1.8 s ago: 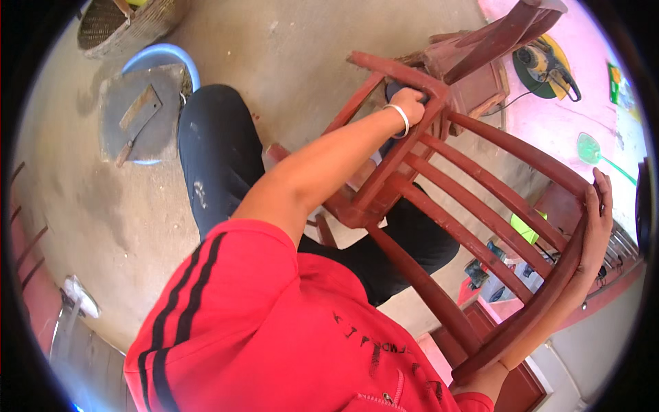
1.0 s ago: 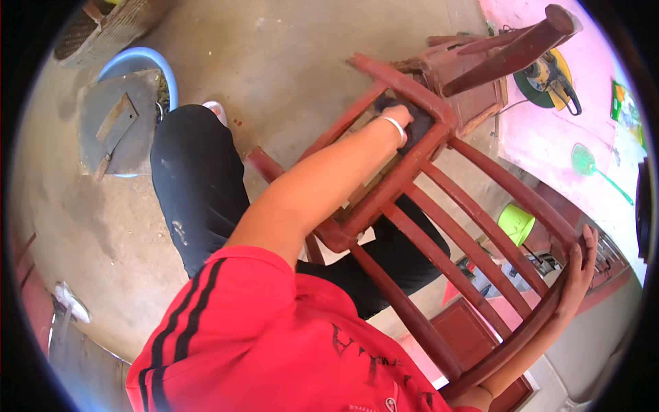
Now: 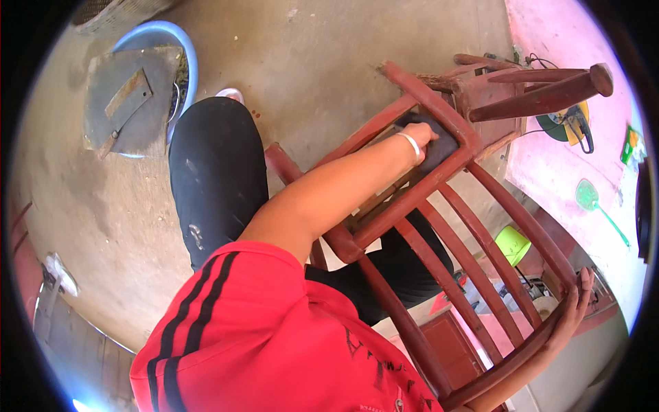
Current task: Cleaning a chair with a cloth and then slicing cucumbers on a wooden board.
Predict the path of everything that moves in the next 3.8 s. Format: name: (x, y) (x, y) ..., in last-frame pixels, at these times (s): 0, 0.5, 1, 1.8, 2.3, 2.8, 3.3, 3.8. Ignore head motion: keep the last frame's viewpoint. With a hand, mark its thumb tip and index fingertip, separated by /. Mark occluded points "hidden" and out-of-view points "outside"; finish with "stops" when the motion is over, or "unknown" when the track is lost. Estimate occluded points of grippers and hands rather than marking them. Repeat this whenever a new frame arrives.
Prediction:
glossy red wooden chair: (412, 199) (413, 201) (389, 192) (396, 199) (418, 214) (417, 220) (405, 225) (387, 193)
dark gray cloth: (437, 142) (413, 140) (377, 128) (401, 128) (411, 144) (401, 174) (413, 154) (398, 147)
left hand: (426, 132)/(430, 130) (419, 142)/(417, 147) (405, 155)/(407, 151) (409, 153)/(414, 154) (415, 167)/(418, 159) (394, 201)/(396, 199) (409, 181)/(415, 176) (393, 168)/(390, 165)
right hand: (578, 283)/(585, 265) (576, 282)/(583, 265) (571, 286)/(581, 268) (582, 291)/(591, 272) (583, 297)/(588, 280) (559, 305)/(566, 290) (550, 313)/(558, 300) (561, 297)/(565, 289)

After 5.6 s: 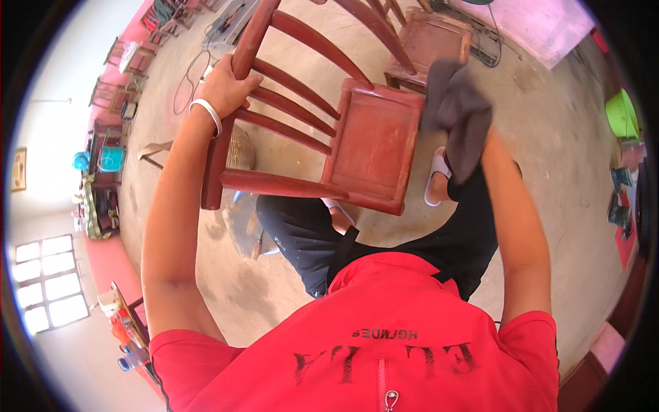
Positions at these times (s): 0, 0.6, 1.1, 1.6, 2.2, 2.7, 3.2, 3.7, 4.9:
glossy red wooden chair: (355, 139) (358, 130) (358, 134) (351, 129) (337, 149) (340, 152) (353, 150) (352, 158) (355, 158)
dark gray cloth: (458, 111) (356, 133) (389, 146) (461, 129) (388, 126) (423, 140) (384, 92) (440, 131) (434, 122)
left hand: (261, 75)/(243, 70) (248, 83)/(229, 69) (300, 63)/(304, 53) (263, 78)/(267, 66) (249, 127)/(255, 114) (247, 135)/(251, 126) (252, 141)/(258, 132) (251, 148)/(254, 143) (261, 149)/(265, 144)
right hand: (463, 93)/(461, 101) (356, 149)/(353, 123) (399, 161)/(392, 141) (471, 122)/(470, 120) (385, 126)/(385, 104) (423, 146)/(421, 122) (391, 106)/(394, 79) (446, 135)/(449, 117) (433, 114)/(438, 111)

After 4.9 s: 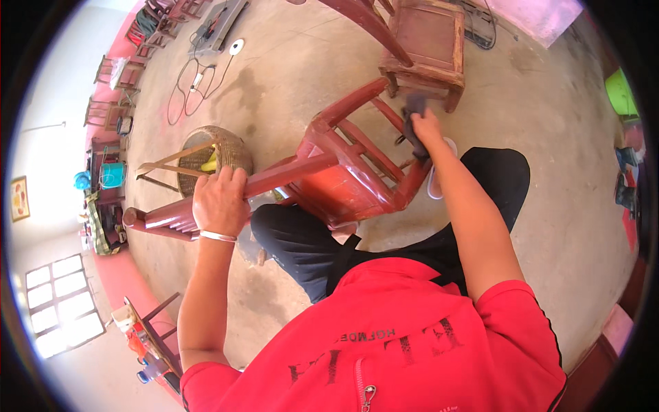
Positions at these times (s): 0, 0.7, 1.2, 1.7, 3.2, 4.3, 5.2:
glossy red wooden chair: (329, 183) (331, 181) (328, 176) (328, 185) (305, 169) (310, 146) (291, 156)
dark gray cloth: (415, 122) (381, 109) (326, 99) (398, 136) (356, 132) (358, 196) (357, 189)
left hand: (236, 190)/(239, 185) (238, 196)/(240, 192) (233, 182)/(234, 177) (239, 185)/(238, 181) (218, 153)/(215, 144) (219, 105)/(221, 102) (201, 152)/(198, 149)
right hand: (412, 114)/(418, 109) (384, 88)/(390, 91) (319, 123)/(311, 101) (403, 138)/(394, 124) (365, 164)/(351, 153) (349, 208)/(359, 197) (353, 193)/(361, 183)

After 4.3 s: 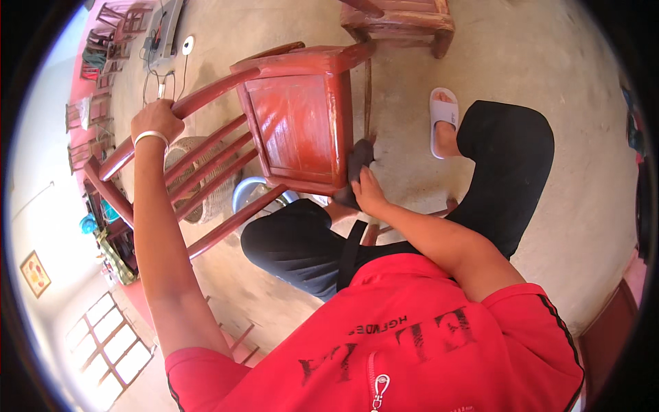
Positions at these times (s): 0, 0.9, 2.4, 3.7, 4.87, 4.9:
glossy red wooden chair: (288, 126) (272, 140) (268, 69) (268, 69) (264, 83) (264, 80)
dark gray cloth: (358, 165) (359, 158) (301, 67) outside hidden hidden
left hand: (169, 118)/(173, 113) (173, 169)/(171, 166) (339, 159)/(334, 158) (336, 162)/(339, 155) (352, 258)/(357, 260) (360, 253)/(366, 254)
right hand: (351, 181)/(360, 165) (351, 163)/(359, 149) (284, 110)/(271, 104) outside (243, 117)/(244, 91) (244, 115)/(245, 89)

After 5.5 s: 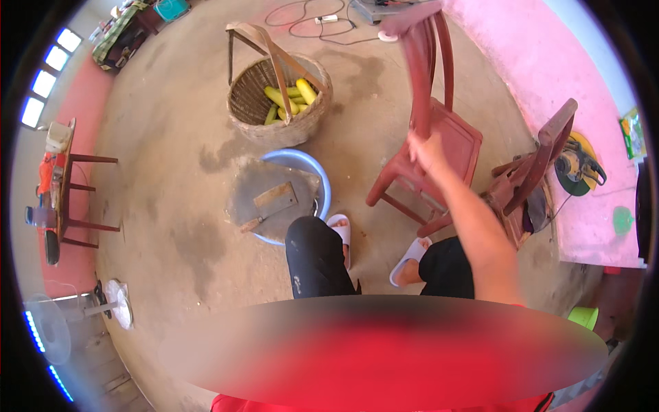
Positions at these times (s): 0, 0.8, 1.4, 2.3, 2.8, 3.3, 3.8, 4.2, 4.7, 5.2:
worn wooden cutting board: (272, 198) (272, 198) (272, 198) (264, 217) (251, 197) (316, 155) (421, 174) (426, 178) (426, 179) (388, 203)
wooden-handled cleaver: (272, 202) (272, 202) (272, 202) (265, 220) (252, 197) (320, 151) (443, 165) (450, 174) (452, 170) (410, 199)
left hand: (320, 307)/(319, 302) (292, 274)/(293, 274) (246, 244)/(237, 251) (220, 230)/(214, 236) (192, 220)/(191, 228) (231, 159)/(235, 167) (367, 199)/(367, 199) (400, 239)/(396, 228) (433, 243)/(430, 240) (370, 267)/(369, 264)
right hand: (408, 135)/(411, 144) (445, 103)/(445, 109) (316, 219)/(317, 204) (308, 213)/(318, 200) (302, 183)/(305, 171) (391, 140)/(391, 136) (469, 138)/(469, 140) (461, 133)/(461, 131) (491, 146)/(491, 148) (463, 136)/(449, 120)

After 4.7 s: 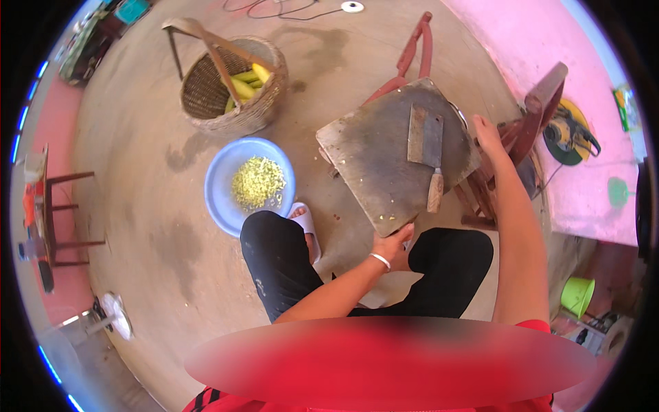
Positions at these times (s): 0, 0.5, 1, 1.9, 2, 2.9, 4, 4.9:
glossy red wooden chair: (402, 80) (402, 80) (380, 107) (394, 130) (385, 129) (400, 130) (389, 160) (389, 160)
worn wooden cutting board: (397, 154) (355, 185) (340, 177) (321, 176) (317, 175) (313, 178) (322, 209) (322, 209)
wooden-handled cleaver: (426, 143) (379, 180) (364, 178) (338, 187) (339, 188) (339, 180) (336, 224) (336, 224)
left hand: (410, 225)/(407, 221) (342, 256)/(342, 252) (315, 249)/(310, 240) (257, 232)/(256, 229) (258, 231)/(257, 230) (262, 219)/(258, 213) (247, 250)/(248, 256) (268, 161)/(261, 172)
right hand: (472, 114)/(473, 116) (438, 104)/(421, 88) (416, 113)/(408, 101) (419, 149)/(415, 136) (421, 148)/(415, 132) (418, 119)/(414, 126) (395, 120)/(409, 126) (291, 36)/(297, 47)

